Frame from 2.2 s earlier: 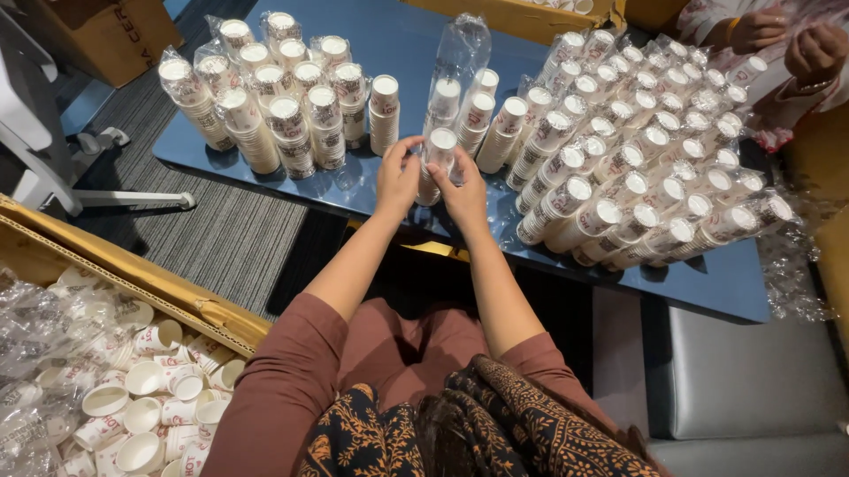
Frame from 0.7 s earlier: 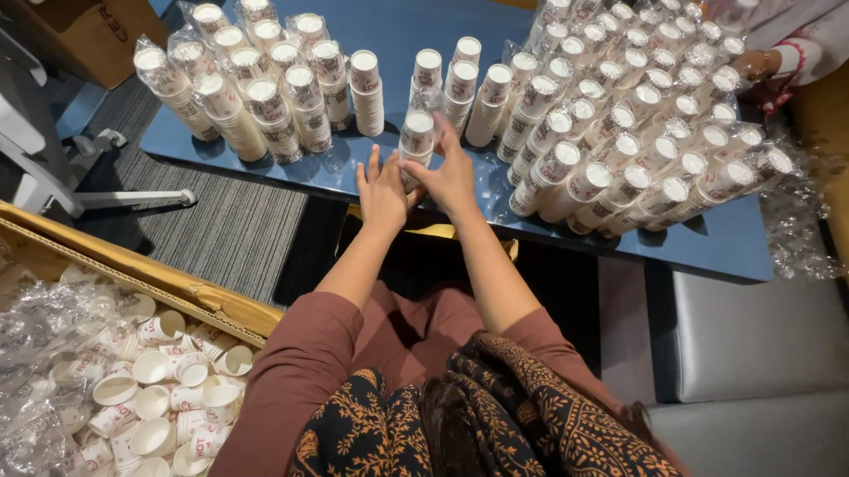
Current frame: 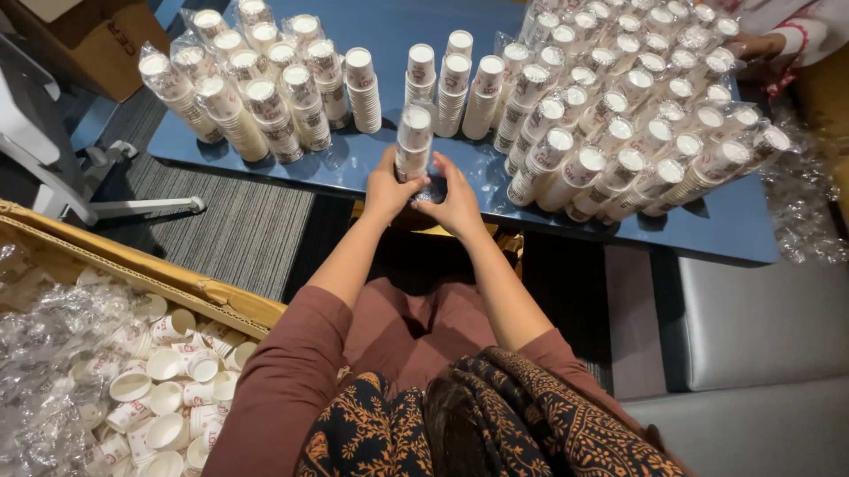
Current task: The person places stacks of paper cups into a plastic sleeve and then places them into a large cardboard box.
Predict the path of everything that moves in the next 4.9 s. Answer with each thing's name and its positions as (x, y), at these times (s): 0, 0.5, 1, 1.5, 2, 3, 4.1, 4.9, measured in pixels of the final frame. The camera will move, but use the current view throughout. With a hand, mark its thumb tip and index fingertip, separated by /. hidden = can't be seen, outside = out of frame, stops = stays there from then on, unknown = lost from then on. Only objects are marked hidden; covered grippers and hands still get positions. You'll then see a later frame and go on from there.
stack of white paper cups: (414, 143) (410, 140) (428, 147) (413, 158) (365, 175) (387, 226) outside (362, 66)
left hand: (428, 181)/(404, 148) (423, 191)/(442, 173) (429, 232)/(407, 209) (445, 236)/(436, 233) (387, 188)/(385, 183) (433, 244)/(410, 205) (337, 251)/(284, 198) (345, 271)/(308, 220)
right hand: (415, 205)/(437, 152) (419, 185)/(450, 146) (447, 184)/(458, 176) (434, 188)/(447, 175) (400, 223)/(420, 208) (450, 221)/(434, 199) (364, 17)/outside (374, 83)/(378, 27)

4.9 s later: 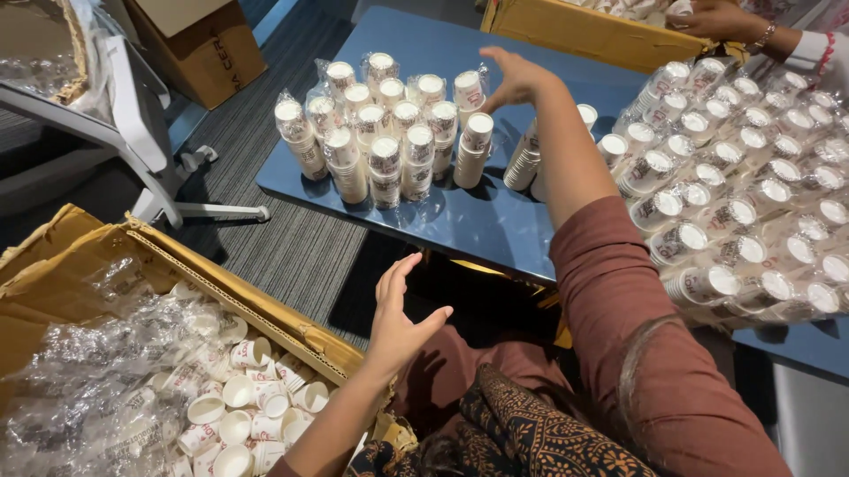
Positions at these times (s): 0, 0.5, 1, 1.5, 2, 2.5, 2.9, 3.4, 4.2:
stack of white paper cups: (470, 101) (468, 98) (479, 107) (481, 83) stops
clear plastic sleeve: hidden hidden hidden hidden (164, 469) (436, 341) (527, 318) (519, 309) (525, 102)
left hand: (448, 313)/(418, 256) (447, 311)/(416, 257) (405, 302)/(383, 258) outside/(212, 475) (175, 451)/(162, 444) (481, 381)/(446, 282) (463, 327)/(466, 319) (471, 253)/(460, 248) (456, 131)/(456, 139)
right hand: (482, 119)/(491, 64) (476, 96)/(488, 75) (487, 98)/(505, 70) (404, 386)/(405, 379) (407, 403)/(410, 395) (471, 323)/(459, 314) (495, 322)/(489, 302) (509, 247)/(505, 242) (485, 122)/(490, 102)

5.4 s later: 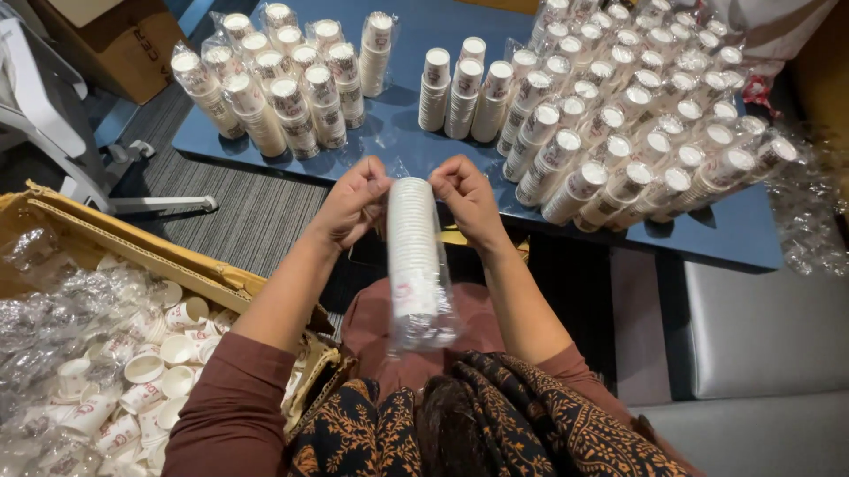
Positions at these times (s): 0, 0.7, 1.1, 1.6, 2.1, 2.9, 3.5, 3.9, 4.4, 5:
stack of white paper cups: (415, 252) (404, 266) (415, 278) (413, 276) (429, 261) (358, 77) (387, 23) stops
clear plastic sleeve: (419, 272) (401, 270) (413, 282) (413, 279) (428, 261) (357, 76) (387, 23) stops
clear plastic sleeve: hidden hidden hidden hidden hidden hidden hidden hidden outside (393, 241)
left hand: (382, 177)/(376, 177) (408, 224)/(407, 211) (434, 245)/(417, 218) (410, 222)/(409, 233) (387, 209)/(402, 217) (155, 362)/(134, 341) (142, 380)/(103, 353) (160, 432)/(138, 404) (7, 435)/outside (369, 151)/(383, 177)
right hand: (440, 177)/(442, 176) (418, 238)/(417, 232) (424, 206)/(429, 195) (418, 225)/(403, 218) (393, 258)/(413, 221) (361, 107)/(379, 81) (382, 144)/(385, 113) (383, 223)/(382, 203) (407, 288)/(403, 274) (409, 182)/(403, 128)

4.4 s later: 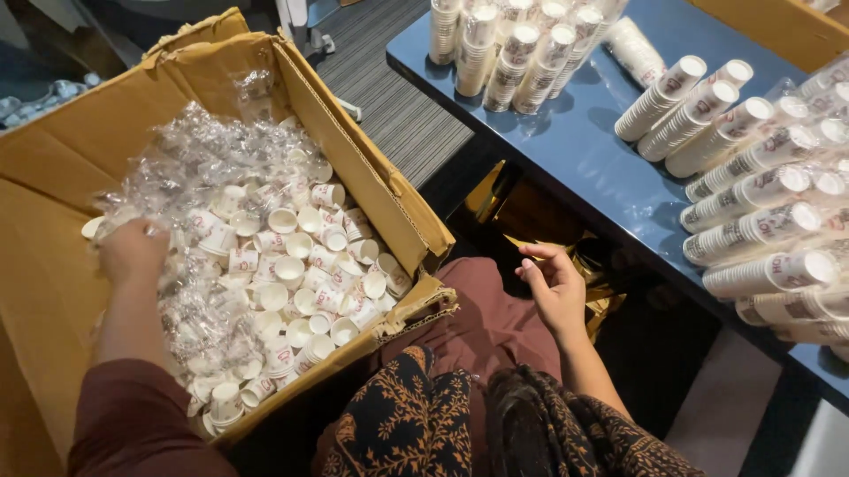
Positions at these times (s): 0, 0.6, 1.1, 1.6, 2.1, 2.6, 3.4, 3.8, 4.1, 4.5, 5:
stack of white paper cups: (659, 98) (659, 98) (659, 98) (685, 96) (648, 111) (695, 176) (585, 236) (592, 214) (571, 212) (574, 219) (578, 195)
clear plastic sleeve: (143, 219) (527, 215) (621, 78) (633, 64) (646, 92) (667, 205) (553, 239) (567, 218) (550, 216) (559, 223) (570, 199)
left hand: (166, 233)/(154, 227) (572, 123)/(568, 152) (687, 42)/(687, 42) (653, 76)/(650, 62) (612, 109)/(609, 115) (637, 116)/(635, 118) (645, 164)/(631, 146) (612, 167)/(608, 152) (585, 152)/(590, 135) (557, 136)/(576, 161) (536, 150)/(564, 167)
right hand: (525, 264)/(527, 250) (599, 166)/(614, 114) (714, 89)/(724, 80) (687, 107)/(708, 91) (643, 145)/(647, 132) (691, 142)/(702, 119) (621, 177)/(639, 164) (630, 178)/(640, 154) (572, 246)/(624, 160) (553, 239)/(593, 205) (562, 188)/(591, 158)

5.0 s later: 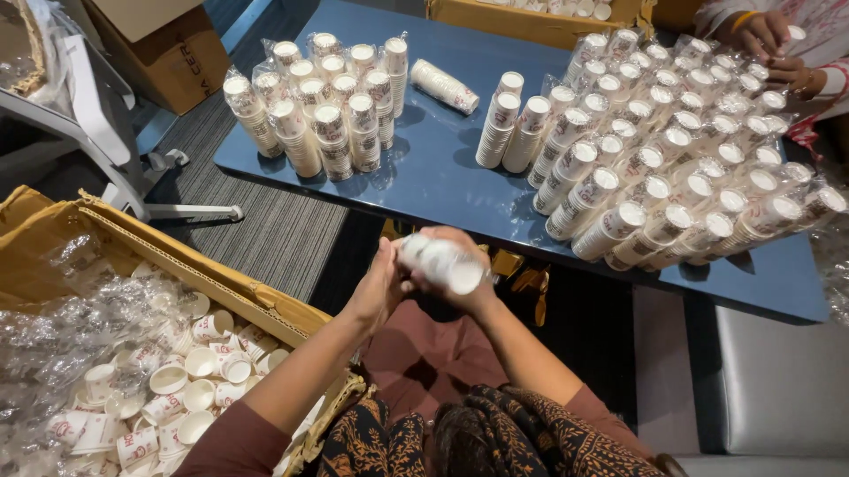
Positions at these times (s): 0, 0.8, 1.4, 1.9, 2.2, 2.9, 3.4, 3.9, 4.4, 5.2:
stack of white paper cups: (442, 264) (465, 97) (418, 76) stops
stack of white paper cups: (497, 130) (497, 130) (497, 130) (497, 130) (497, 130) (497, 130) (497, 130) (497, 130) (535, 152) (525, 203)
clear plastic sleeve: (442, 264) (465, 97) (418, 76) stops
clear plastic sleeve: hidden hidden hidden (82, 442) (495, 338) (535, 321) (548, 161) (554, 143) (533, 134) (517, 171)
left hand: (382, 238)/(419, 241) (99, 475)/(40, 471) outside (92, 462)/(35, 438) (463, 354)/(462, 292) (505, 260)/(509, 258) (536, 123)/(533, 124) (532, 117)/(531, 117) (527, 129)/(528, 131) (506, 182)/(507, 185)
right hand: (413, 274)/(431, 235) (446, 121)/(465, 105) (435, 224)/(442, 199) (427, 338)/(414, 307) (445, 313)/(441, 276) (546, 255)/(538, 253) (560, 138)/(558, 129) (549, 138)/(543, 131) (550, 150)/(544, 148) (547, 201)/(535, 204)

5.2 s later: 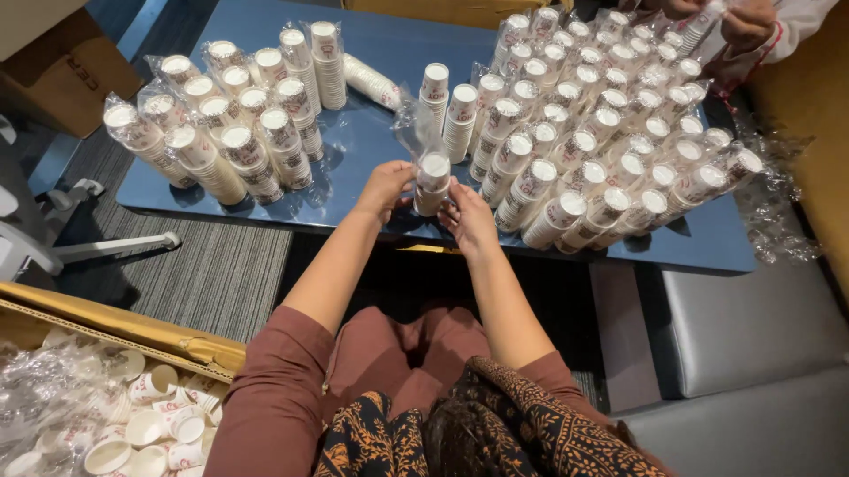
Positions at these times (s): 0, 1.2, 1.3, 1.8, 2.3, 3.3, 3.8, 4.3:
stack of white paper cups: (431, 183) (414, 214) (417, 243) (415, 298) (414, 282) (385, 125) hidden hidden
clear plastic sleeve: (423, 152) (405, 233) (416, 252) (414, 304) (413, 287) (383, 126) hidden hidden
left hand: (416, 165)/(419, 168) (407, 180)/(410, 181) (405, 179)/(407, 181) (421, 250)/(419, 240) (422, 258)/(393, 224) (143, 472)/(123, 450) outside outside
right hand: (455, 178)/(446, 182) (445, 195)/(444, 195) (446, 193)/(444, 193) (422, 243)/(415, 230) (420, 224)/(412, 219) (373, 149)/(398, 122) (365, 199)/(366, 180) (337, 330)/(333, 326)

